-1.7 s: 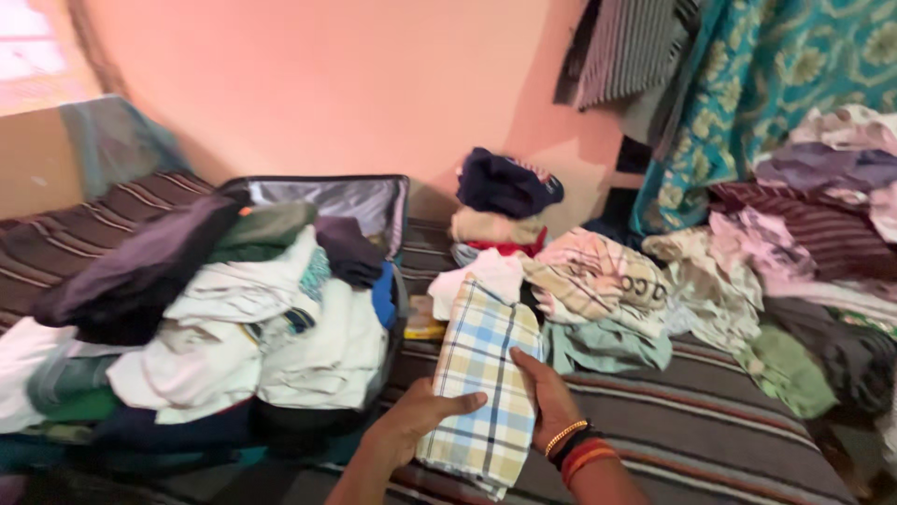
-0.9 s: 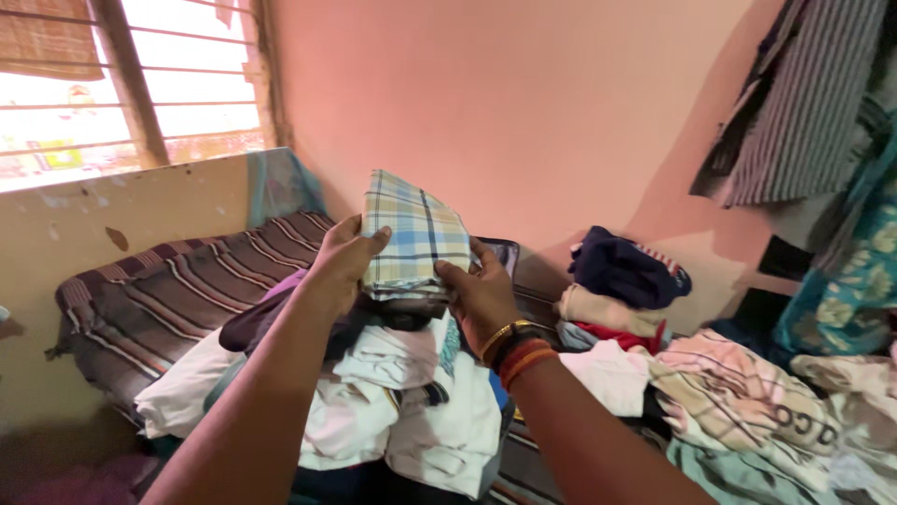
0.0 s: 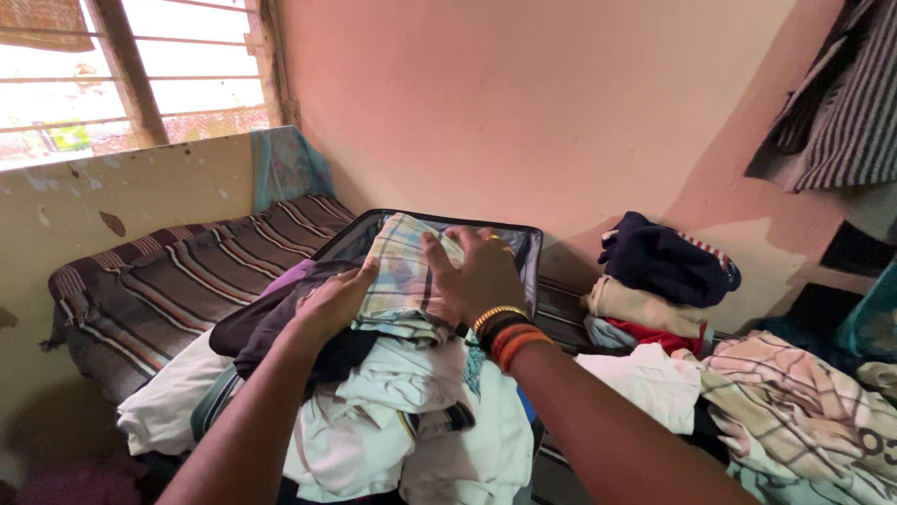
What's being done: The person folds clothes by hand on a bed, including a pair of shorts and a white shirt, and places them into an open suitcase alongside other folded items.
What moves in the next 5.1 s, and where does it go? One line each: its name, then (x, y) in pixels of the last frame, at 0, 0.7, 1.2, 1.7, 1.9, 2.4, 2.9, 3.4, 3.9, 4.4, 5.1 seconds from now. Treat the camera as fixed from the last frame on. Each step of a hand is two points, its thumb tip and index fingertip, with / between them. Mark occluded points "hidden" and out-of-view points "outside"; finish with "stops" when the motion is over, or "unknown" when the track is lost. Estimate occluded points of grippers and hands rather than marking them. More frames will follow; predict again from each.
folded blue and yellow plaid shorts: (409, 274) (415, 277) (414, 282) (416, 280) (415, 281) (416, 279) (481, 265) stops
small white garment: (642, 384) (642, 384) (642, 384) (642, 384) (642, 384) (642, 384) (642, 384) (642, 384) (642, 384) (642, 384) (661, 374)
left hand: (373, 263)/(362, 274) (359, 287)/(362, 281) (362, 288)/(358, 278) (356, 307)/(354, 295) (356, 305)/(353, 294) (358, 307)/(358, 295) (365, 288)/(364, 278) (382, 258)/(362, 258) (589, 365)/(573, 339) (672, 420)/(652, 395) (662, 417)/(661, 383)
right hand: (422, 244)/(452, 237) (358, 270)/(402, 245) (362, 273)/(405, 248) (362, 284)/(403, 249) (362, 283)/(403, 249) (363, 284)/(403, 251) (409, 315)/(436, 279) (538, 407)/(553, 371) outside/(694, 462) outside outside

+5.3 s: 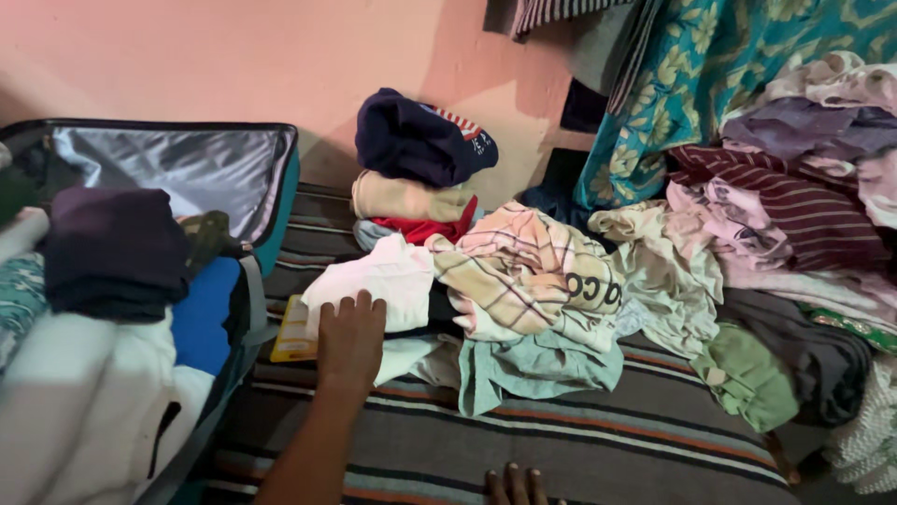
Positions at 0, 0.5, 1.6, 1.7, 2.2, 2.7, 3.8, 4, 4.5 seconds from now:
small white garment: (376, 286) (371, 274) outside (517, 498) outside outside outside outside outside
left hand: (370, 325)/(373, 318) (337, 311)/(334, 293) (446, 476)/(457, 452) (452, 467)/(461, 447) outside outside/(405, 499) (349, 471)/(356, 440) (307, 484)/(302, 446) outside
right hand: (471, 496)/(508, 452) outside/(504, 485) outside/(569, 495) outside/(583, 481) outside outside outside/(600, 503) outside outside

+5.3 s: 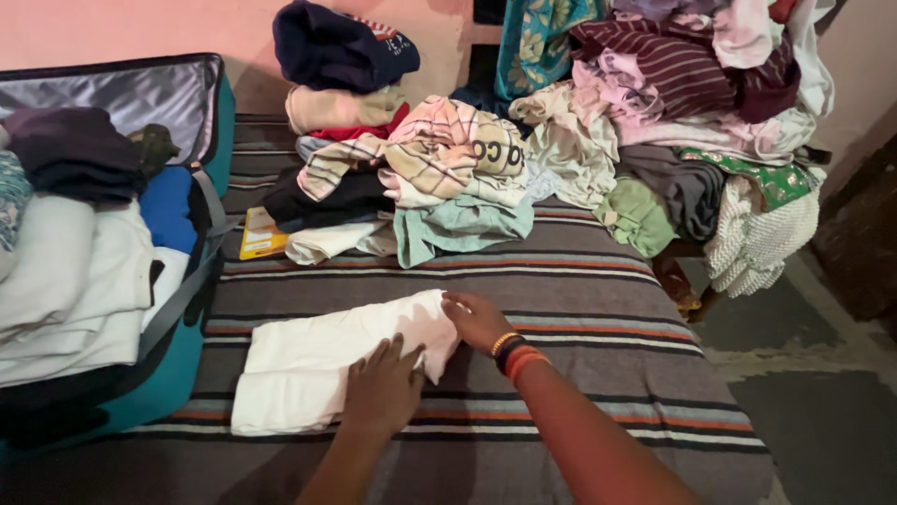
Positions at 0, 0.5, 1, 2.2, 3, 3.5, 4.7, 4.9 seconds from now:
small white garment: (343, 362) (324, 352) (321, 357) (336, 357) (363, 364) (362, 356) (355, 362) (356, 364)
left hand: (420, 371)/(415, 346) (340, 332)/(348, 331) (374, 354)/(364, 366) (401, 349)/(385, 351) (382, 327)/(393, 342) (339, 305)/(354, 307) (427, 349)/(434, 338) (385, 329)/(376, 319)
right hand: (446, 303)/(445, 296) (439, 291)/(454, 257) (447, 260)/(457, 203) (431, 313)/(446, 304) (447, 319)/(472, 298) (453, 316)/(463, 295) (459, 296)/(446, 291) (444, 315)/(452, 294)

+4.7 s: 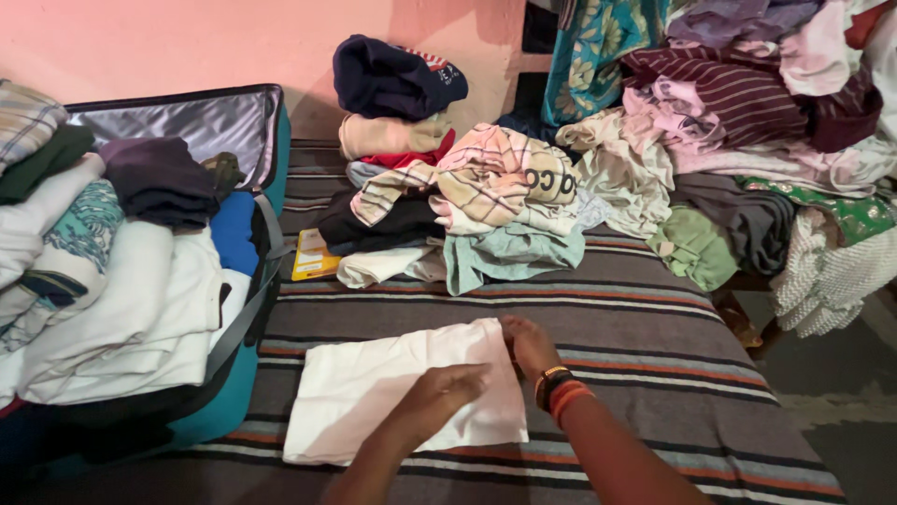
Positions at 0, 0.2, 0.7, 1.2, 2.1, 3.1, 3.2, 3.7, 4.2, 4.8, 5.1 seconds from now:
small white garment: (404, 391) (404, 393) (398, 392) (400, 394) (399, 395) (421, 387) (429, 383) (462, 377) stops
left hand: (481, 384)/(487, 372) (437, 360)/(426, 349) (392, 394)/(369, 360) (399, 400)/(350, 353) (324, 380)/(297, 389) (334, 345)/(321, 322) (347, 339)/(333, 315) (441, 317)/(431, 303) (432, 369)/(421, 339) (443, 392)/(421, 351) (437, 392)/(416, 353)
right hand: (508, 327)/(494, 321) (492, 346)/(500, 324) (431, 376)/(422, 346) (419, 382)/(438, 343) (422, 372)/(450, 321) (404, 346)/(409, 335) (417, 335)/(414, 332) (469, 324)/(459, 321) (505, 314)/(519, 300) (439, 376)/(450, 337) (438, 382)/(452, 341)

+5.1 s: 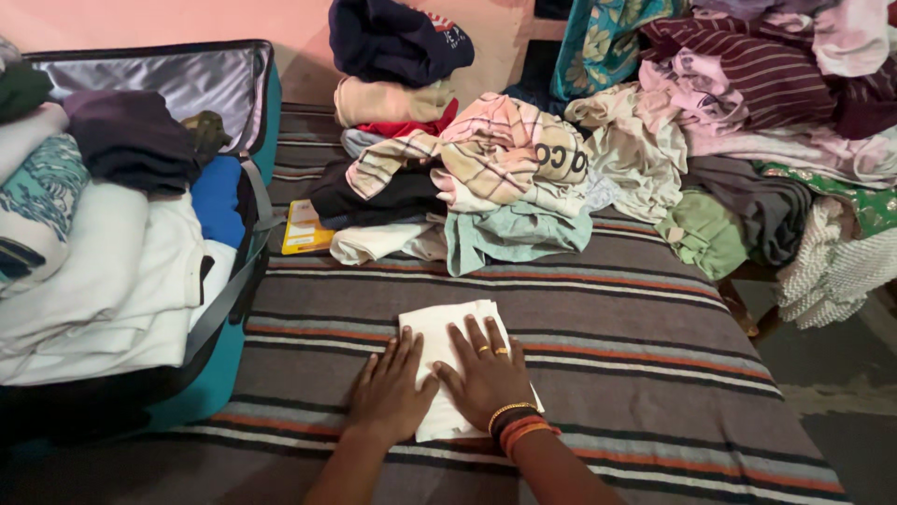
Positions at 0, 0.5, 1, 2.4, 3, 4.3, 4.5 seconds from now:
small white garment: (460, 369) (457, 366) (459, 368) (458, 370) (457, 369) (349, 324) (342, 309)
left hand: (436, 377)/(415, 335) (435, 376)/(394, 345) (431, 380)/(399, 352) (430, 378)/(409, 366) (426, 374)/(413, 367) (299, 305)/(272, 302) (300, 305)/(281, 307)
right hand: (438, 367)/(454, 324) (446, 372)/(465, 323) (452, 376)/(471, 333) (455, 376)/(470, 332) (456, 379)/(467, 335) (361, 290)/(361, 284) (355, 267)/(348, 263)

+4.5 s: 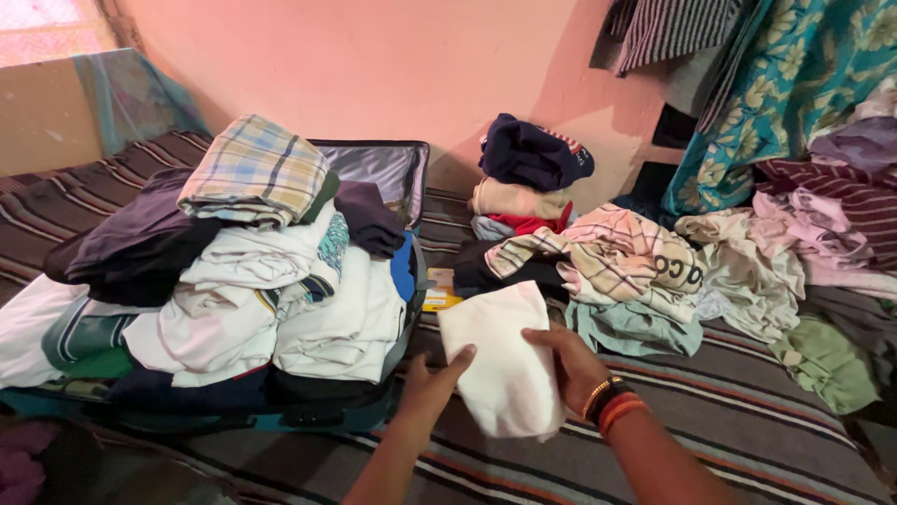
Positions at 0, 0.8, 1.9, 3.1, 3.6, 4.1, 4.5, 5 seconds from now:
small white garment: (500, 361) (473, 380) (357, 264) (168, 194) (184, 222) (173, 221) stops
left hand: (470, 351)/(442, 351) (456, 346)/(461, 334) (321, 248)/(280, 247) (183, 216)/(173, 180) (224, 218)/(234, 198) (217, 205)/(214, 183) (217, 204)/(212, 182) (220, 222)/(228, 203)
right hand: (525, 331)/(512, 326) (490, 337)/(483, 356) (386, 228)/(368, 226) (266, 123)/(263, 117) (217, 184)/(260, 157) (223, 192)/(262, 164) stops

